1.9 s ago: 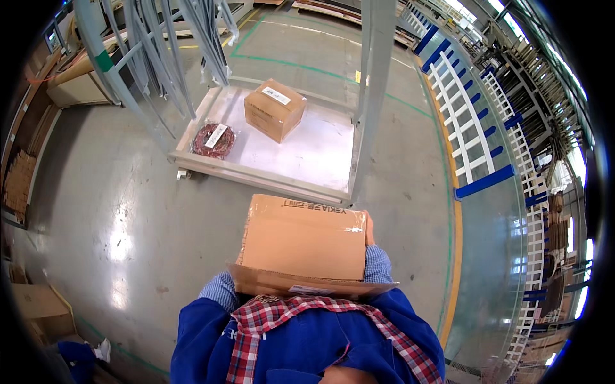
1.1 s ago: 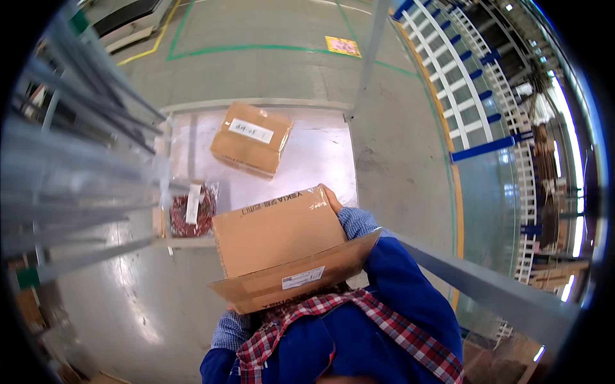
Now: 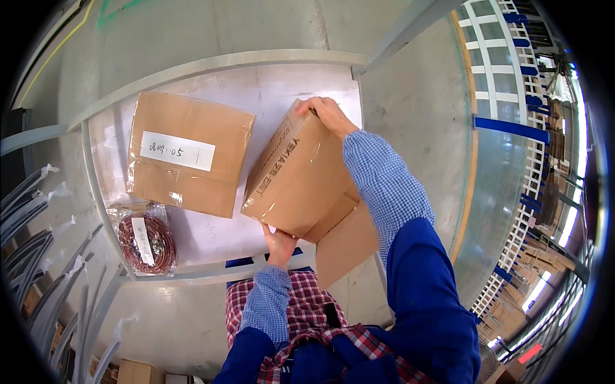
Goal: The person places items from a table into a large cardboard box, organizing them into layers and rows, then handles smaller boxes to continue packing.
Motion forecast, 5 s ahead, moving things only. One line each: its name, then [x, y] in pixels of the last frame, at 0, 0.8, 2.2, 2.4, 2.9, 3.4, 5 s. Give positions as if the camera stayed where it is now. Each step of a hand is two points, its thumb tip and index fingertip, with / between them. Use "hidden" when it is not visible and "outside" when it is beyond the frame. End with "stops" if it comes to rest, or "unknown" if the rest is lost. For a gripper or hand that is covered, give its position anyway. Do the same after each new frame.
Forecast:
printed brown cardboard carton: [303, 178] [312, 160] [320, 180] [320, 180] [320, 180] hidden hidden
large open cardboard box: hidden hidden [284, 342] [284, 342] [284, 342] [284, 342] outside
left hand: [260, 220]/[284, 212] [255, 278]/[242, 274] [309, 320]/[311, 314] [321, 323]/[326, 318] [312, 370]/[314, 362] outside unknown
right hand: [307, 105]/[300, 114] [314, 198]/[303, 196] [328, 218]/[330, 217] [294, 256]/[296, 253] [292, 322]/[288, 316] [276, 323]/[273, 318] outside

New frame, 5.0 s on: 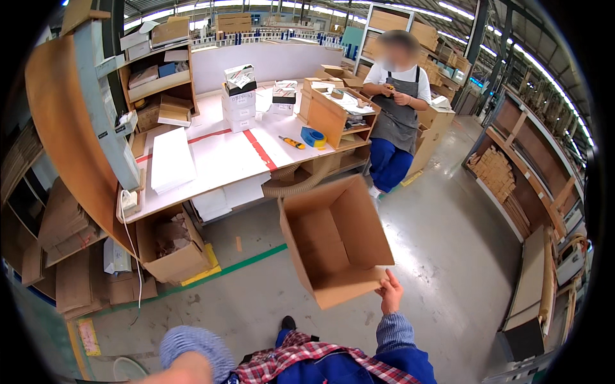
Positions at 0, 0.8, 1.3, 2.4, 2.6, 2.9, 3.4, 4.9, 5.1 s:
large open cardboard box: [334, 240] [248, 142] [237, 127] [242, 122] [241, 120] [239, 121] [238, 132] [237, 141] [236, 145]
right hand: [382, 280]/[385, 269] [306, 124]/[306, 116] [278, 94]/[276, 91] [280, 96]/[275, 101] [278, 96]/[274, 104] [282, 95]/[277, 103] [298, 108]/[288, 114] [259, 95]/[259, 103] [259, 94]/[260, 107]

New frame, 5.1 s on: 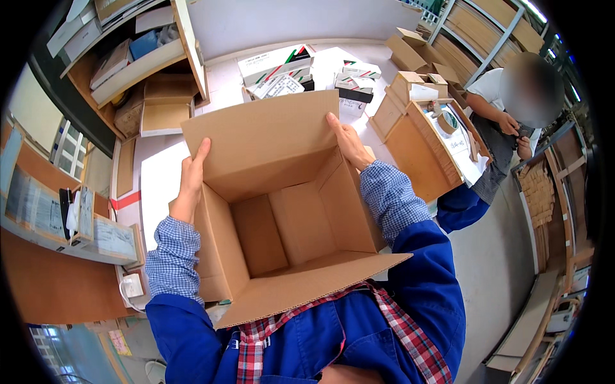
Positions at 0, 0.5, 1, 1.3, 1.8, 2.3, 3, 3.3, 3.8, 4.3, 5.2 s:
large open cardboard box: [279, 216] [286, 236] [287, 241] [262, 201] [267, 217] [271, 201] [245, 211] [236, 220] [245, 200] stops
small white box with green and red stripes: [276, 61] [276, 61] [276, 61] [276, 61] [276, 61] [276, 61] [276, 61] [276, 61] [276, 61] [312, 41] [361, 141]
printed white paper label: [281, 87] [281, 87] [281, 87] [281, 87] [281, 87] [281, 87] [281, 87] [281, 87] [281, 87] [281, 87] [267, 136]
left hand: [206, 141]/[212, 146] [205, 169]/[199, 163] [236, 182]/[220, 182] [209, 168]/[195, 165] [212, 168]/[200, 163] [278, 226]/[266, 195] [273, 279]/[264, 273] [285, 264]/[283, 237] [327, 203]/[320, 194] stops
right hand: [329, 118]/[325, 134] [315, 140]/[321, 138] [312, 164]/[320, 153] [317, 175]/[302, 149] [349, 231]/[351, 228] [344, 278]/[333, 266] [315, 223]/[312, 193] [296, 221]/[306, 197] [275, 73]/[276, 42] [309, 60]/[323, 43] [287, 136]/[278, 129]

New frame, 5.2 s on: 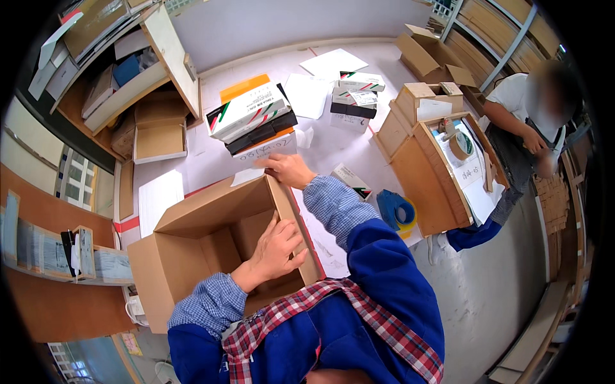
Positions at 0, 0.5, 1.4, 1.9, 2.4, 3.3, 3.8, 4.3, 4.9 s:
large open cardboard box: [226, 250] [231, 240] [226, 245] [228, 250] [230, 247] [232, 249] [211, 247] [222, 249] [234, 239]
small white box with green and red stripes: [352, 181] [336, 173] [348, 186] [348, 186] [348, 186] [348, 186] [348, 186] hidden hidden
printed white paper label: [248, 176] [327, 201] [327, 201] [327, 201] [327, 201] hidden hidden hidden hidden
long white box with green and red stripes: [248, 110] [248, 110] [287, 112] [351, 174] [355, 176] [364, 181] [364, 181] [364, 181] hidden
pair of small black boxes: [272, 128] [272, 128] [272, 128] [272, 128] [258, 117] [324, 200] [328, 204] stops
small black box: [237, 143] [237, 143] [237, 143] [237, 143] [237, 143] [237, 143] [234, 112] [340, 182] hidden
left hand: [306, 252]/[299, 241] [307, 249]/[300, 240] [300, 244]/[291, 239] [300, 248]/[294, 241] [302, 243]/[295, 238] [305, 244]/[297, 238] [297, 242]/[298, 228] [302, 238]/[293, 233] [305, 236]/[297, 234]
right hand: [273, 169]/[262, 162] [336, 173]/[343, 158] [309, 127]/[293, 94] [355, 189]/[362, 165] [272, 138]/[244, 84] [327, 209]/[320, 176] [223, 139]/[228, 104] [337, 190]/[345, 167] [280, 115]/[290, 119]

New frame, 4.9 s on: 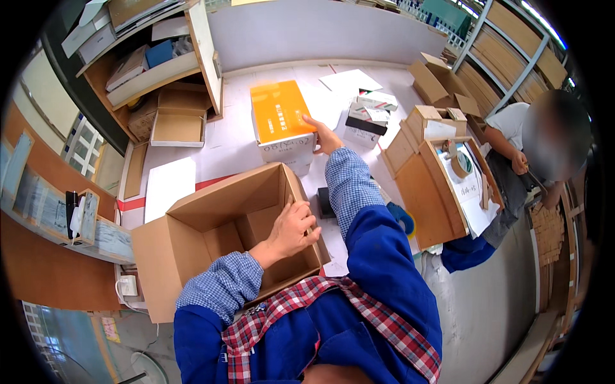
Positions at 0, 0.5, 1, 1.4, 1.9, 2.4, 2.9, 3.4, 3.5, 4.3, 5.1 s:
large open cardboard box: [235, 235] [253, 241] [253, 241] [253, 241] [279, 222] [288, 205] [286, 219] [276, 228] [270, 226] [273, 217] [282, 208]
orange and white product box: [282, 117] [282, 116] [281, 69] [211, 198] [222, 232] [223, 241] [231, 254] [231, 248] stops
orange and white product box: [291, 157] [291, 157] [291, 157] [291, 157] [291, 157] [291, 157] [291, 157] [291, 157] [291, 157] [291, 130] [329, 88]
left hand: [317, 227]/[309, 226] [272, 121]/[268, 134] [265, 101]/[255, 85] [198, 249]/[188, 224] [202, 269]/[195, 257] [235, 274]/[216, 263] [224, 285]/[211, 264] [205, 279]/[198, 257] [205, 279]/[197, 259] [213, 277]/[201, 258] [225, 271]/[208, 254]
right hand: [304, 119]/[311, 125] [303, 125]/[298, 125] [315, 92]/[318, 75] [249, 197]/[251, 148] [229, 235]/[237, 176] [234, 263]/[242, 203] [247, 284]/[236, 237] [308, 116]/[317, 115] [304, 128]/[314, 130] [316, 145]/[310, 149] [377, 114]/[375, 103]

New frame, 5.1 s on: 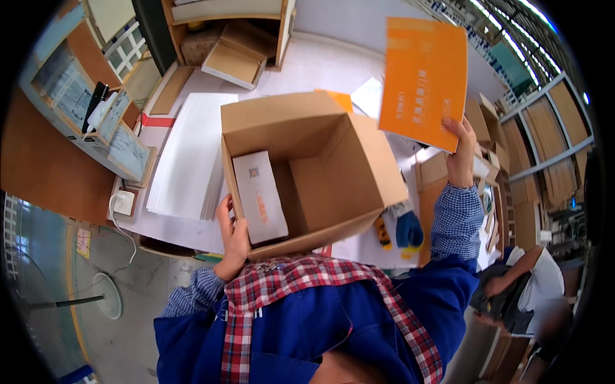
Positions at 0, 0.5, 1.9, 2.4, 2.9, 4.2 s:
large open cardboard box: [303, 178] [299, 180] [283, 173] [287, 176] [304, 173] [290, 179]
orange and white product box: [423, 84] [320, 173] [295, 185] stops
orange and white product box: [336, 100] [336, 100] [326, 117] [334, 108] [375, 86] [353, 162]
left hand: [243, 218]/[230, 195] [250, 219]/[235, 196] [223, 224]/[211, 200] [227, 220]/[211, 200] [228, 213]/[218, 190] [244, 214]/[231, 185]
right hand: [446, 125]/[445, 115] [333, 195]/[356, 180] [330, 101]/[341, 101] [342, 100]/[350, 94] [375, 83]/[406, 67] [333, 136]/[352, 103]

